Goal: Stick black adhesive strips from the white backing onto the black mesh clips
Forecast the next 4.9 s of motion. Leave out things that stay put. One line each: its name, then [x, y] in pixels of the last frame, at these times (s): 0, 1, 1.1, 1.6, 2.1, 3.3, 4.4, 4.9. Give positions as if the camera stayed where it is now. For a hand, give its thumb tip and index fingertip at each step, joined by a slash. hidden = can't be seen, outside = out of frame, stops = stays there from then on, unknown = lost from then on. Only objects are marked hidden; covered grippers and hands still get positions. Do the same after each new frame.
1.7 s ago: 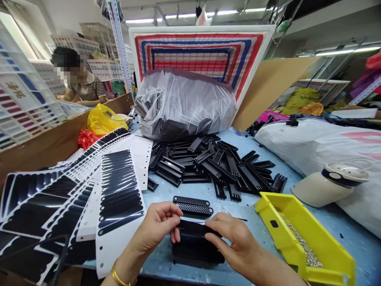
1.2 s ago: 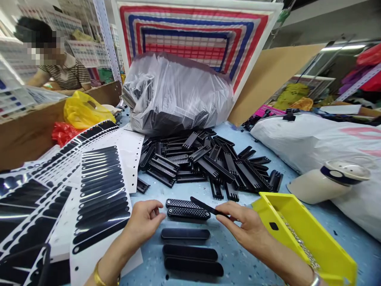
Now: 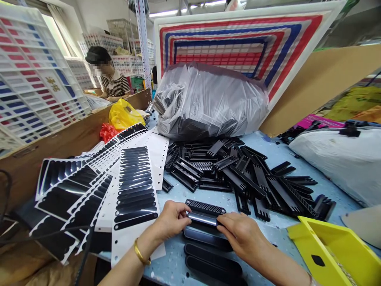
black adhesive strip: [202, 218] [202, 219] [203, 219] [202, 219] [204, 221] [205, 221] [206, 222] [219, 225]
black mesh clip: [204, 224] [204, 224] [204, 224] [204, 224] [208, 225] [211, 224] [211, 226] [227, 228]
thin black pick tool: [271, 245] [271, 245] [271, 245] [271, 245] [271, 245] hidden [253, 232] [258, 234]
left hand: [189, 221]/[195, 217] [192, 214]/[193, 217] [192, 214]/[192, 216] [193, 209]/[192, 217] [195, 213]/[193, 220] [196, 214]/[193, 220] [192, 214]/[188, 221] [213, 228]/[214, 230]
right hand: [221, 224]/[217, 228] [219, 224]/[219, 232] [219, 224]/[217, 232] [218, 225]/[216, 231] [217, 227]/[214, 228] [217, 226]/[211, 225] [251, 231]/[243, 228] [262, 235]/[256, 243]

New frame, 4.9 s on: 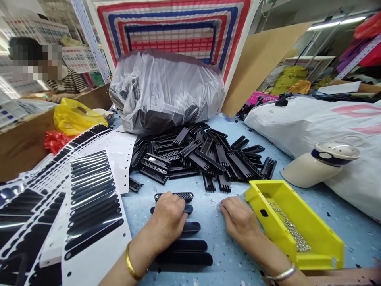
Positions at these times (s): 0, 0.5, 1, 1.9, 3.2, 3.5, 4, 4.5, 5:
thin black pick tool: [220, 205] [200, 208] [194, 208] [194, 208] [193, 209] hidden hidden hidden [216, 205]
left hand: [183, 212]/[183, 214] [187, 216]/[182, 219] [185, 214]/[183, 220] [185, 214]/[183, 220] [187, 218]/[182, 222] [186, 214]/[182, 223] [187, 217]/[183, 221] [185, 217]/[185, 213] [182, 217]/[187, 209]
right hand: [224, 205]/[221, 213] [205, 208]/[199, 213] [200, 208]/[196, 213] [203, 208]/[199, 221] [202, 207]/[197, 218] [204, 219]/[195, 226] [207, 207]/[202, 218] [188, 212]/[192, 217] [191, 204]/[194, 216]

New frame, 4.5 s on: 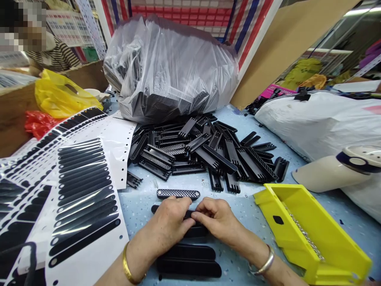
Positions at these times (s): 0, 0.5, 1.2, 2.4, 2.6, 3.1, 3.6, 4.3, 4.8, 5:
black adhesive strip: [189, 214] [188, 213] hidden [173, 208] [170, 207] [163, 211] [178, 210] [179, 219] hidden hidden
black mesh clip: [189, 215] [188, 215] [188, 214] [173, 210] [169, 210] [162, 214] [178, 214] [178, 221] [176, 215] [176, 215]
left hand: [189, 219]/[189, 214] [185, 218]/[191, 210] [183, 220]/[198, 197] [161, 201]/[163, 199] [162, 203]/[163, 208] [161, 200]/[160, 210] [162, 203]/[156, 216] [168, 223]/[170, 208] [41, 229]/[42, 218] [29, 245]/[37, 232]
right hand: [192, 214]/[196, 219] [196, 205]/[199, 219] [190, 203]/[190, 212] [182, 197]/[186, 211] [173, 203]/[179, 213] [165, 202]/[169, 208] [203, 201]/[211, 219] [188, 198]/[187, 200] [160, 187]/[159, 189] [123, 197]/[124, 197]

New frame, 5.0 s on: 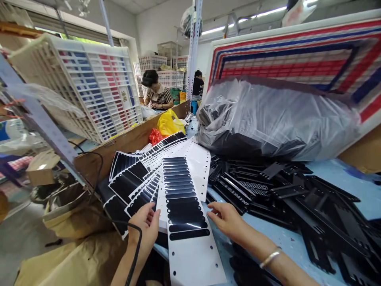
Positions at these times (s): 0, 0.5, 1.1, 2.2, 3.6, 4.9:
black adhesive strip: [189, 234] [189, 234] [185, 244] outside [263, 252] [248, 247]
black mesh clip: hidden hidden [267, 255] [267, 255] [250, 247] [252, 253]
white backing sheet of black strips: [185, 211] [184, 221] [181, 212] [189, 196] stops
left hand: [159, 211]/[158, 205] [167, 240]/[163, 228] [179, 242]/[182, 246] [256, 264]/[239, 268] [238, 246]/[238, 231] [240, 245]/[242, 241]
right hand: [208, 213]/[205, 212] [202, 219]/[199, 213] [179, 249]/[178, 240] outside [288, 267]/[278, 266] [271, 261]/[271, 270]

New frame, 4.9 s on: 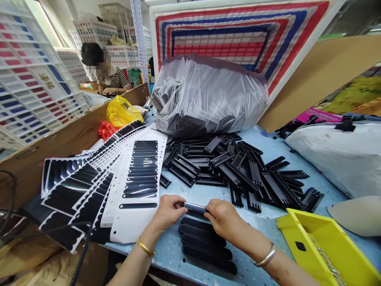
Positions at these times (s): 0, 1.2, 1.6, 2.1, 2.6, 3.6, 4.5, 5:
black adhesive strip: [195, 207] [195, 209] [194, 209] [194, 208] [195, 209] [198, 210] [198, 210] [202, 211]
left hand: [186, 209]/[189, 206] [187, 210]/[190, 206] [187, 203]/[188, 203] [186, 198]/[188, 198] [193, 205]/[190, 205] [193, 204]/[192, 207] [193, 205]/[192, 209] [200, 214]/[203, 215]
right hand: [207, 212]/[207, 218] [207, 213]/[206, 217] [206, 213]/[206, 218] [206, 213]/[205, 217] [205, 213]/[205, 217] [205, 214]/[203, 215] stops

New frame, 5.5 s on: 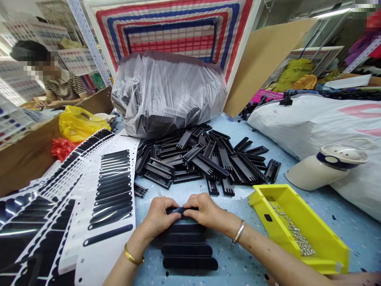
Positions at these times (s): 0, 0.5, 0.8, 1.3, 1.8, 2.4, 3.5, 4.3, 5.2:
black adhesive strip: [180, 211] [182, 211] [184, 211] [185, 211] [190, 210] [183, 217] hidden hidden hidden
black mesh clip: [180, 214] [182, 214] [184, 213] [185, 214] [190, 213] [183, 218] [182, 208] [176, 195] [177, 191]
black clip with strip: [183, 238] [183, 238] [183, 238] [183, 238] [183, 238] [183, 238] [183, 218] [179, 207] [179, 206]
black clip with strip: [187, 250] [187, 250] [187, 250] [187, 250] [187, 250] [187, 250] [184, 225] [182, 216] [182, 216]
black clip with strip: [190, 264] [190, 264] [190, 264] [190, 264] [190, 264] [190, 264] [184, 232] [186, 227] [186, 227]
left hand: [178, 215]/[181, 212] [178, 215]/[181, 212] [178, 215]/[181, 212] [179, 214]/[181, 211] [191, 210]/[182, 204] [173, 235]/[169, 211] [170, 207]/[169, 216] [172, 200]/[162, 214] [162, 191]/[167, 193]
right hand: [185, 213]/[180, 214] [189, 205]/[185, 209] [209, 195]/[208, 201] [192, 208]/[194, 211] [195, 203]/[202, 215] [203, 218]/[202, 220] [194, 208]/[198, 215] [200, 204]/[196, 194] [189, 191]/[189, 194]

